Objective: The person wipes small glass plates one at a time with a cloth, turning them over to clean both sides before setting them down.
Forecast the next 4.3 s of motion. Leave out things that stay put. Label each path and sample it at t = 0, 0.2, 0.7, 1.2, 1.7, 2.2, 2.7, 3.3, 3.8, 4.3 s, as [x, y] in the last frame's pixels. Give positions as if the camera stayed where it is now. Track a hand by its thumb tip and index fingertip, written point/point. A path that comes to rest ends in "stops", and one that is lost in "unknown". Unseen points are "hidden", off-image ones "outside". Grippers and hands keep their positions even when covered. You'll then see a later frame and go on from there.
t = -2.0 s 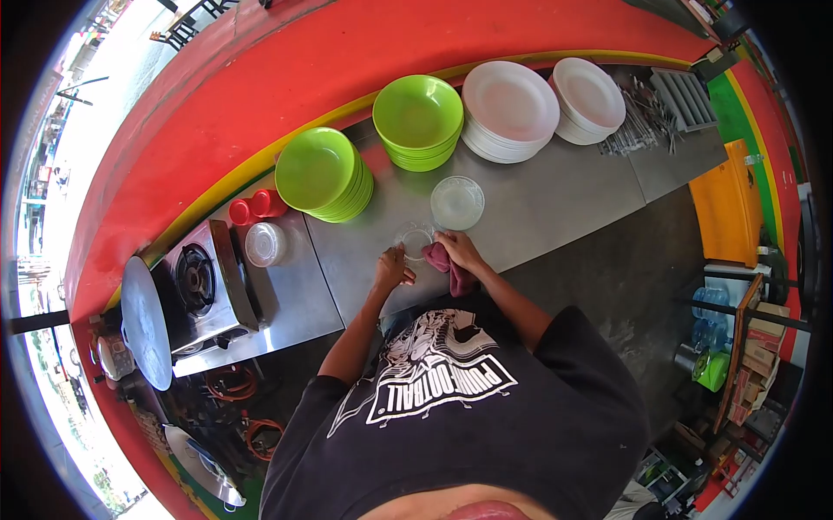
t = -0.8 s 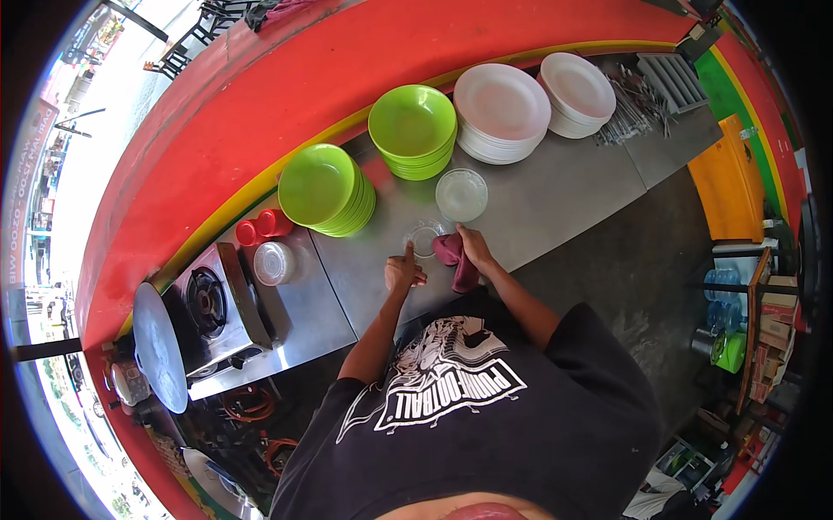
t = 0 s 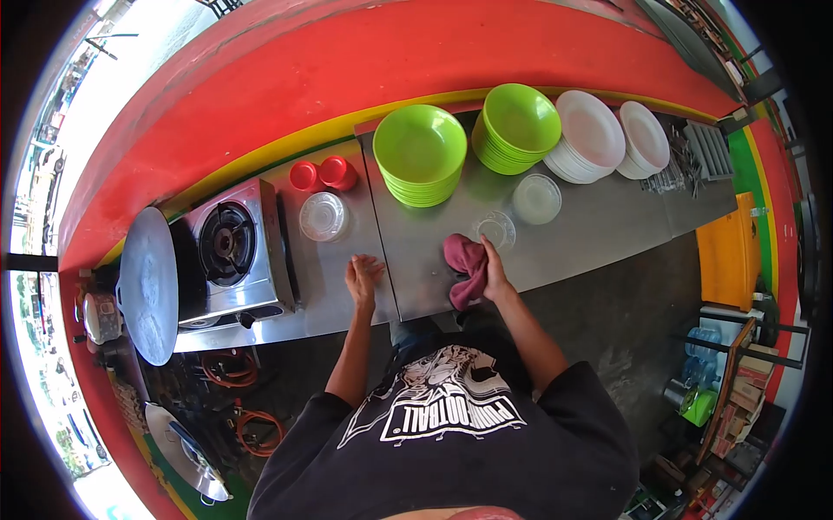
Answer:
maroon cloth: [466, 268] [395, 262] [351, 258] [348, 258] [430, 289] [543, 327] [504, 301] [553, 330] [558, 376] [594, 355]
small glass plate: [323, 216] [323, 216] [323, 216] [319, 217] [415, 242] [497, 280] [482, 281] [533, 316] [561, 314] [564, 339]
left hand: [353, 255]/[364, 256] [309, 249]/[315, 250] [315, 221]/[299, 206] [306, 223]/[301, 213] [409, 247]/[406, 223] [474, 275]/[505, 247] [453, 270]/[504, 250] [530, 317]/[560, 282] [572, 316]/[583, 285] [585, 335]/[597, 308]
right hand: [481, 237]/[464, 243] [405, 229]/[393, 234] [334, 223]/[339, 218] [334, 226]/[335, 217] [427, 257]/[424, 256] [534, 317]/[528, 303] [505, 312]/[511, 289] [552, 329]/[563, 316] [555, 368]/[562, 358] [595, 352]/[608, 344]

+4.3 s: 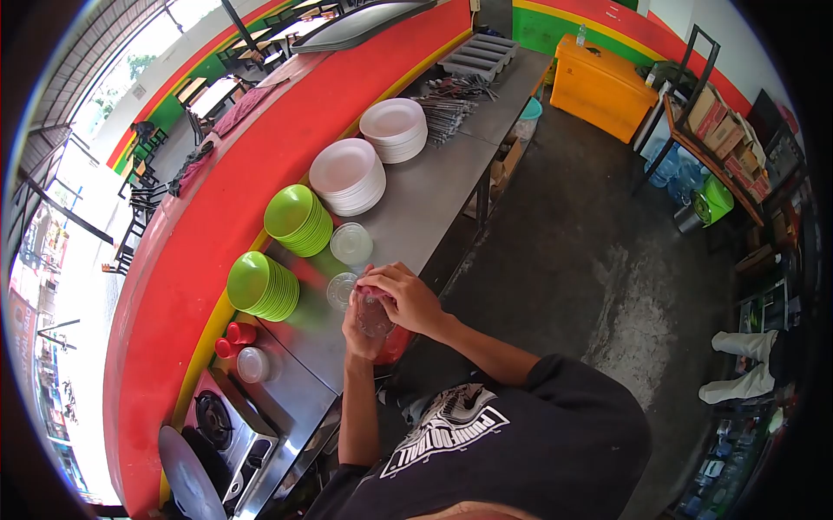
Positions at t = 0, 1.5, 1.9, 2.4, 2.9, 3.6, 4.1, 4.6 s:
maroon cloth: [372, 299] [372, 297] [287, 365] [256, 361] [277, 363] [276, 361] [324, 341] [343, 324]
small glass plate: [372, 309] [354, 301] [267, 340] [259, 348] [251, 349] [268, 352] [335, 349] [363, 319]
left hand: [347, 294]/[368, 269] [338, 284]/[343, 261] [240, 338]/[249, 319] [232, 337]/[243, 322] [216, 358]/[234, 348] [251, 371]/[264, 347] [313, 356]/[329, 337] [340, 318]/[362, 305]
right hand: [378, 296]/[364, 283] [369, 302]/[356, 285] [280, 357]/[270, 336] [252, 382]/[251, 343] [263, 313]/[263, 325] [279, 380]/[257, 356] [322, 333]/[307, 313] [351, 329]/[336, 305]

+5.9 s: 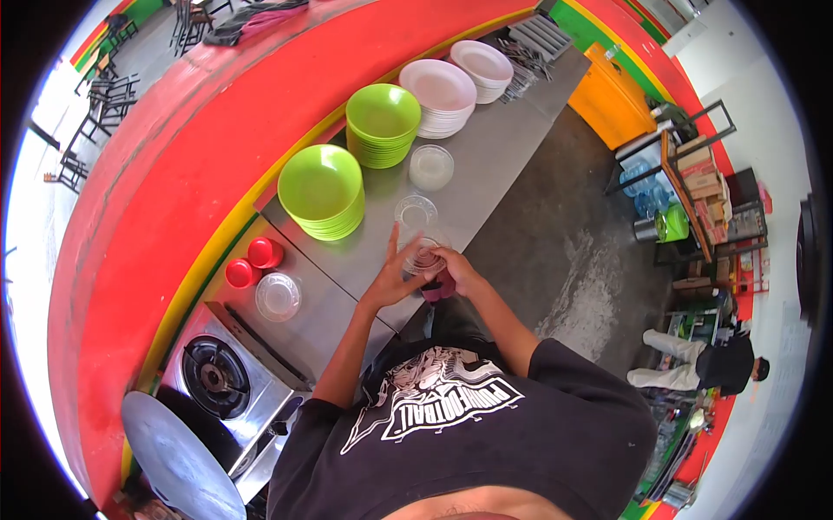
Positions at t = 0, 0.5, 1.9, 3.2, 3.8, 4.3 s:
maroon cloth: [439, 282] [449, 264] [452, 226] [401, 281] [347, 310] [367, 297]
small glass plate: [423, 257] [421, 221] [419, 211] [413, 217] stops
left hand: [425, 268]/[422, 239] [409, 221]/[406, 226] [401, 212]/[397, 217] [334, 288]/[345, 284] [277, 302]/[258, 309] [265, 310]/[256, 309]
right hand: [432, 249]/[420, 256] [439, 223]/[437, 235] [432, 210]/[445, 221] [392, 278]/[391, 271] [316, 299]/[309, 281] [366, 280]/[362, 267]

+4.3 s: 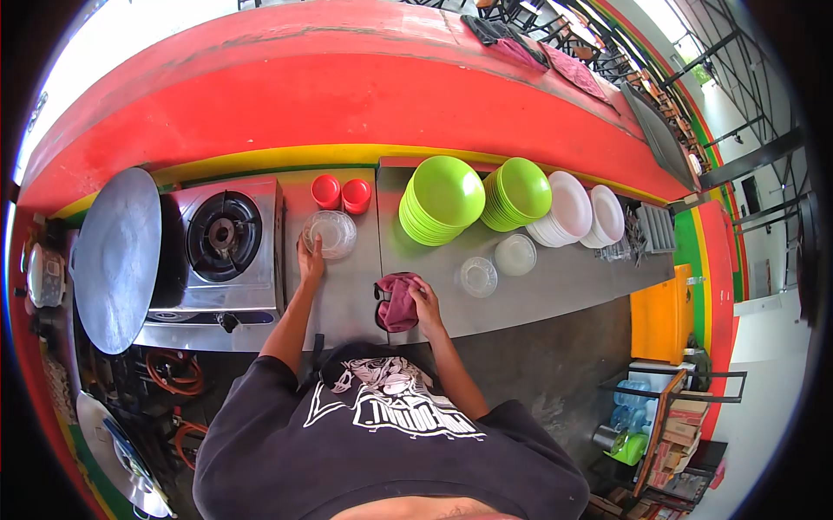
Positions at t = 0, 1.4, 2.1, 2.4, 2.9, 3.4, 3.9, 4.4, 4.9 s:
maroon cloth: [397, 300] [377, 265] [457, 255] [369, 263] [353, 267] [364, 258] [386, 286] [397, 285] [396, 313]
small glass plate: [328, 234] [364, 281] [355, 257] [358, 265] [344, 249] [351, 244] [347, 245] [374, 273] [368, 310]
left hand: [317, 234]/[309, 226] [337, 250]/[388, 240] [307, 246]/[344, 217] [330, 247]/[370, 223] [312, 246]/[332, 212] [328, 246]/[349, 213] [310, 238]/[333, 206] [361, 255]/[375, 244] [371, 289]/[377, 277]
right hand: [410, 288]/[413, 277] [371, 277]/[365, 260] [499, 225]/[498, 204] [379, 275]/[382, 230] [351, 316]/[350, 272] [354, 286]/[373, 244] [411, 289]/[416, 262] [395, 265]/[408, 235] [377, 287]/[375, 262]

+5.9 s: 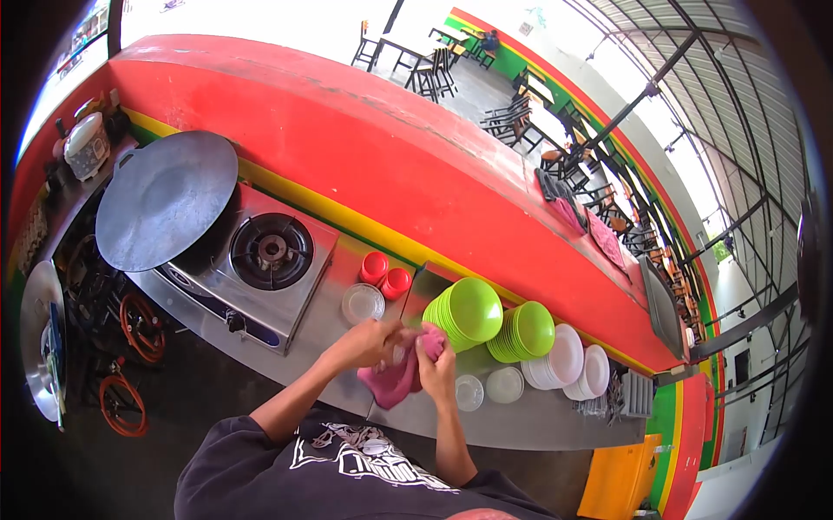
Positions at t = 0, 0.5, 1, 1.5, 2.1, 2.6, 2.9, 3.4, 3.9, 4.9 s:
maroon cloth: [401, 370] [410, 375] [419, 375] [418, 385] [436, 371] [432, 361] [443, 358] [437, 363] [481, 404] [494, 419]
small glass plate: [401, 347] [420, 347] [422, 347] [417, 358] [413, 369] [413, 360] [412, 363] [408, 352] [450, 401] [476, 397]
left hand: [402, 335]/[395, 338] [422, 346]/[413, 342] [420, 343]/[412, 349] [416, 343]/[426, 354] [419, 372]/[421, 365] [422, 365]/[427, 370] [413, 345]/[425, 357] [405, 336]/[415, 354] [459, 384]/[456, 395] [472, 417]/[481, 413]
right hand: [418, 340]/[423, 327] [430, 342]/[438, 332] [439, 343]/[446, 333] [476, 362]/[466, 351] [446, 352]/[455, 349] [434, 352]/[446, 341] [450, 347]/[453, 339] [427, 363]/[451, 345] [488, 394]/[483, 394] [492, 412]/[493, 407]

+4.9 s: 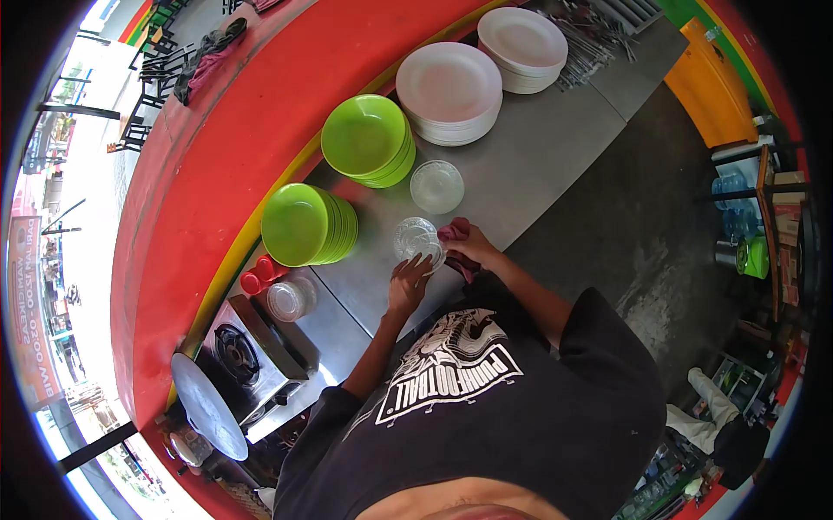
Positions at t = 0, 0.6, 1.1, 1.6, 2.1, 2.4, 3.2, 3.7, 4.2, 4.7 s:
maroon cloth: [457, 243] [452, 235] [451, 243] [344, 311] [296, 321] [298, 319] [310, 339] [280, 368] [286, 381] [288, 367]
small glass plate: [288, 300] [288, 300] [288, 300] [288, 300] [288, 300] [280, 308] [294, 334] [299, 343] [285, 351] [284, 358]
left hand: [428, 275]/[431, 261] [425, 263]/[425, 248] [414, 275]/[401, 249] [293, 321]/[263, 326] [275, 311]/[268, 305] [267, 320]/[258, 313] [263, 345]/[279, 318] [265, 352]/[287, 327] [249, 364]/[268, 333] [251, 369]/[267, 341]
right hand: [443, 244]/[444, 231] [437, 237]/[440, 219] [440, 236]/[447, 228] [334, 311]/[338, 289] [284, 317]/[288, 297] [284, 316]/[293, 293] [298, 339]/[306, 317] [283, 372]/[268, 359] [292, 384]/[273, 374] [294, 366]/[273, 359]

